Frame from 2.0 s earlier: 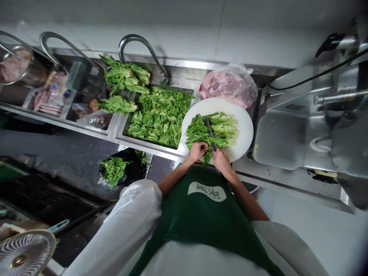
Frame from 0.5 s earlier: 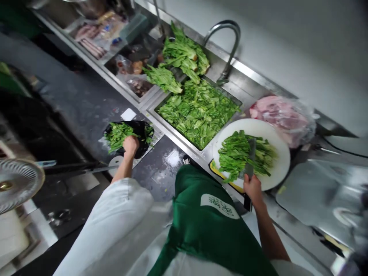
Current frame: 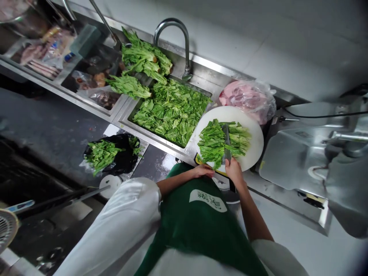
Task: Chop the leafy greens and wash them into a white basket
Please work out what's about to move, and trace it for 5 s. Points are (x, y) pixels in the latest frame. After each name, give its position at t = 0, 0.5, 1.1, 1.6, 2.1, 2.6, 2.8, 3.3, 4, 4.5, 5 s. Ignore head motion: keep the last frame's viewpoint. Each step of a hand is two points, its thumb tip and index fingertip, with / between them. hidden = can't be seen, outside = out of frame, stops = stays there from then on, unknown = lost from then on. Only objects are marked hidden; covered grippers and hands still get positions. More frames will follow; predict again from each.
steel cleaver with black handle: (227, 143) (226, 141) (225, 142) (225, 143) (223, 143) (224, 144) (224, 144) (225, 145) (223, 145) (222, 146) (220, 143)
pile of chopped dark green leaves: (212, 142) (212, 142) (215, 140) (177, 114) hidden hidden hidden hidden hidden hidden hidden
left hand: (217, 171)/(213, 173) (210, 161)/(204, 160) (211, 146)/(215, 131) (180, 126)/(173, 111) (213, 158)/(217, 153) (208, 127)/(213, 125) (210, 128)/(212, 126) (167, 132)/(164, 136) (132, 131)/(132, 133) (174, 127)/(173, 126) (177, 128)/(176, 126)

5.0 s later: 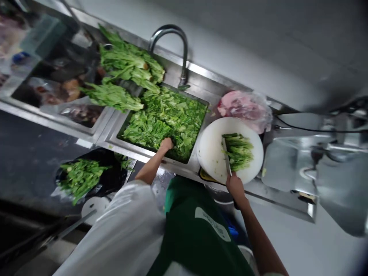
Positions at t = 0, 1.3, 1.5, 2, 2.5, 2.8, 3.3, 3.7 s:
steel cleaver with black handle: (227, 157) (229, 159) (247, 164) (267, 188) (263, 180) (261, 176) stops
right hand: (230, 176)/(230, 176) (231, 177)/(232, 178) (246, 184)/(246, 184) (260, 205)/(257, 204) (260, 195)/(257, 197) (259, 192)/(256, 194) stops

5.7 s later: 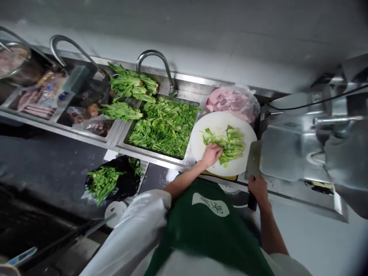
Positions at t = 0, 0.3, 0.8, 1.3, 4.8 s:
pile of chopped pale green stems: (227, 144) (226, 144) (227, 145) (227, 143) (146, 133)
left hand: (218, 152)/(218, 152) (219, 164)/(220, 161) (215, 141)/(217, 132) (214, 153)/(220, 148) unknown

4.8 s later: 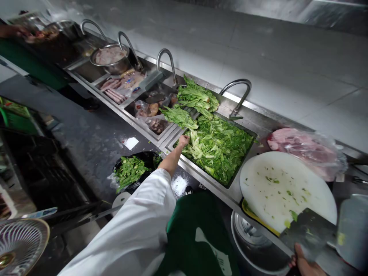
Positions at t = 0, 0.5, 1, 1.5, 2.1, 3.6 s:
steel cleaver with black handle: hidden hidden hidden (309, 232) (279, 195) hidden

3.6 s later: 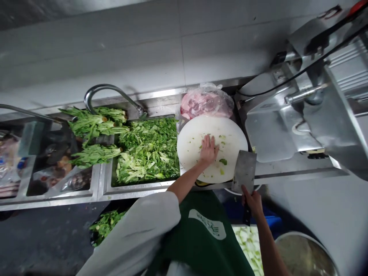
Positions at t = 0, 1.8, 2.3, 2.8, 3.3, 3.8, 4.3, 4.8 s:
steel cleaver with black handle: hidden (176, 175) (193, 165) (208, 156) (223, 148) stops
bunch of long whole leafy greens: (95, 156) (95, 156) (85, 157) (102, 153) (192, 147) (191, 146) stops
small green leaf scraps: (214, 150) (95, 213) hidden hidden hidden hidden hidden hidden
left hand: (219, 147)/(214, 137) (85, 214)/(90, 206) (110, 156)/(110, 146) (112, 162)/(115, 149) (195, 167)/(206, 160) (195, 163)/(200, 158) (190, 163)/(195, 160) (190, 154)/(195, 151)

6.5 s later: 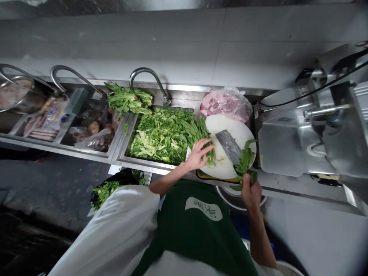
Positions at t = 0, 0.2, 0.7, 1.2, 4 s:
steel cleaver with black handle: (229, 147) (229, 147) (229, 147) (229, 147) (237, 143)
bunch of long whole leafy greens: (201, 138) (201, 137) (201, 137) (201, 137) (196, 154)
handful of loose dark green leaves: (246, 161) (218, 151) (92, 202) hidden hidden
left hand: (207, 157)/(217, 150) (207, 171)/(218, 166) (82, 202)/(85, 199) unknown
right hand: (244, 175)/(240, 179) (211, 169)/(211, 171) (157, 171)/(159, 169) (209, 159)/(212, 161) (239, 154)/(241, 153)

